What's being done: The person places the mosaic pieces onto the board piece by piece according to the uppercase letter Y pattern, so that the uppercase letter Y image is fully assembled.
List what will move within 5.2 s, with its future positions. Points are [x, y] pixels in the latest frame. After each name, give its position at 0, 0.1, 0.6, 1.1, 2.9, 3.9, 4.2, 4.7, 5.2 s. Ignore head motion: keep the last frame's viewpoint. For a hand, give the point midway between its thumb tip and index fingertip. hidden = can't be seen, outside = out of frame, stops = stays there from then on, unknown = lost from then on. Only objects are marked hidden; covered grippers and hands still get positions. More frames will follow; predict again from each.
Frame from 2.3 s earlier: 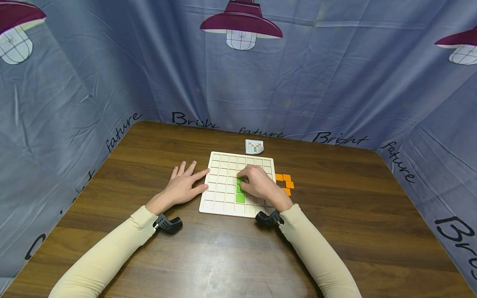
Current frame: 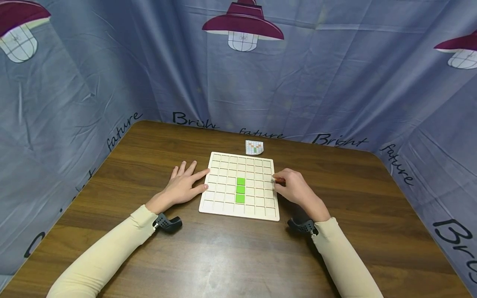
orange square tile: [289, 185] [289, 185] [289, 185] [289, 185] [290, 186] [269, 178] [258, 174] [241, 171] [233, 171]
right hand: [279, 181] [283, 182] [293, 184] [295, 185] [294, 187] [273, 178] [262, 174] [245, 172] [236, 171]

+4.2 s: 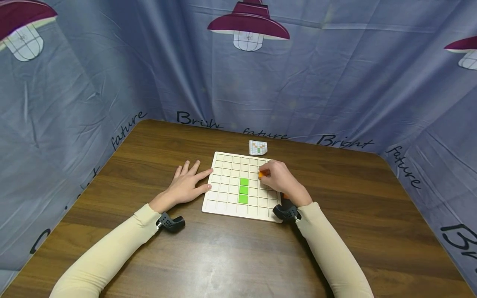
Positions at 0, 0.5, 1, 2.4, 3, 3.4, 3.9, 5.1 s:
orange square tile: [262, 175] [245, 172] [236, 172] stops
right hand: [265, 175] [249, 172] [239, 172] [239, 174] [242, 168] [255, 166] [282, 176] [290, 194]

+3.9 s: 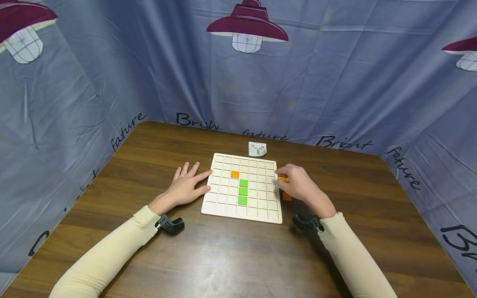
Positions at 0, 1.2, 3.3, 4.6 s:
orange square tile: [287, 196] [287, 196] [286, 195] [263, 177]
right hand: [281, 177] [289, 195] [290, 196] [266, 180]

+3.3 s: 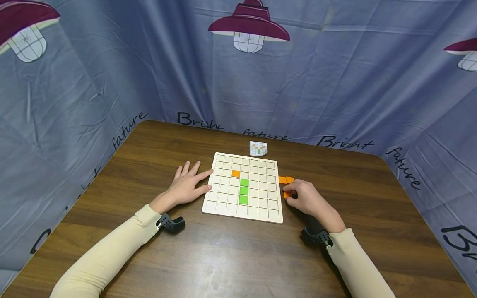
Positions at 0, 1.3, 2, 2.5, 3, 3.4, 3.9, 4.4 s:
orange square tile: [287, 195] [264, 177] [245, 169] [236, 164] [230, 164] stops
right hand: [290, 196] [266, 179] [249, 174] [239, 166] [233, 167] stops

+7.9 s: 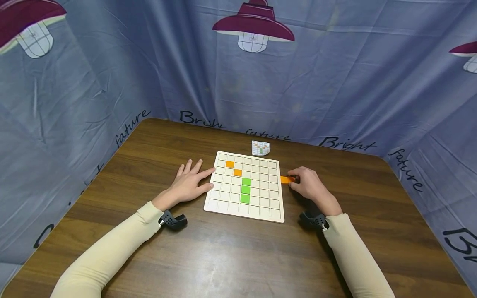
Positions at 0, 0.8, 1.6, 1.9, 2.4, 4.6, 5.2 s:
orange square tile: [291, 180] [291, 179] [284, 175] [278, 174] [268, 172] [256, 174] [256, 176]
right hand: [294, 180] [295, 180] [287, 175] [280, 175] [270, 174] [257, 175] [260, 173]

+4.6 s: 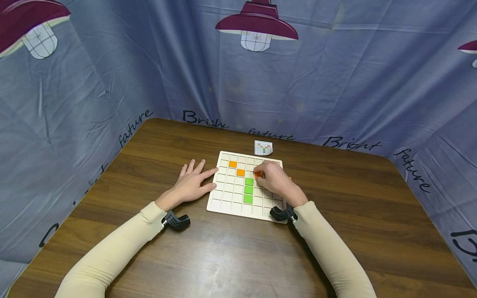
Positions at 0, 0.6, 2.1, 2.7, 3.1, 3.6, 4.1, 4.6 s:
orange square tile: hidden hidden [288, 178] [288, 178] [290, 177] [283, 170] [273, 167] [269, 169]
right hand: [260, 175] [263, 173] [289, 178] [289, 179] [291, 178] [284, 175] [274, 171] [272, 175]

